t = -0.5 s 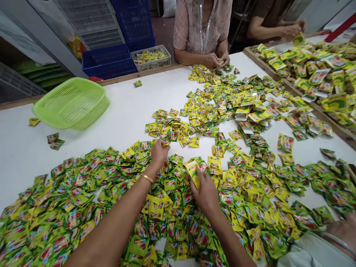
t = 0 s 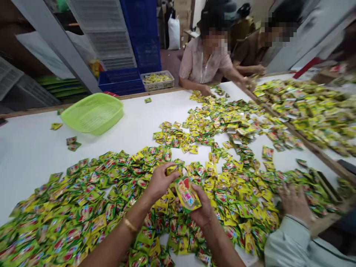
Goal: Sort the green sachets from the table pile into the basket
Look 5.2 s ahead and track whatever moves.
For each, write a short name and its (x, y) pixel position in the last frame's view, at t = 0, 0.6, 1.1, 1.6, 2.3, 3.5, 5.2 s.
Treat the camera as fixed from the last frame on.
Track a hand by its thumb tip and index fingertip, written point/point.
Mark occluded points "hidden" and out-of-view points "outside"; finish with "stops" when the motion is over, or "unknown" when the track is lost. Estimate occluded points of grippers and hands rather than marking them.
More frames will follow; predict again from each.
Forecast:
small yellow-green carton: (187, 194) (153, 251) outside outside (154, 263) (175, 215) hidden
left hand: (179, 173)/(177, 167) (136, 239)/(144, 232) (113, 258)/(121, 260) (117, 260)/(134, 235) (141, 242)/(142, 243) (160, 232)/(165, 226) unknown
right hand: (190, 185)/(179, 185) (151, 246)/(149, 230) (126, 266)/(135, 250) outside/(142, 250) (159, 251)/(156, 236) (174, 223)/(177, 203) (261, 165)/(265, 162)

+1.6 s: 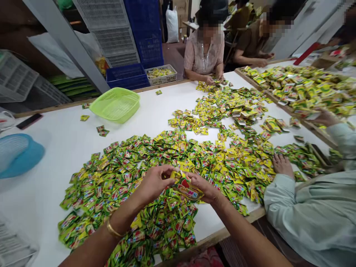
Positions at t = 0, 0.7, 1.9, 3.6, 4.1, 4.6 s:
small yellow-green carton: (186, 187) (194, 187) (198, 173) hidden hidden hidden
left hand: (174, 181)/(178, 173) (183, 177)/(183, 178) (193, 174)/(192, 178) unknown
right hand: (192, 180)/(184, 182) (198, 177)/(190, 178) (197, 178)/(198, 165) (263, 141)/(267, 138) unknown

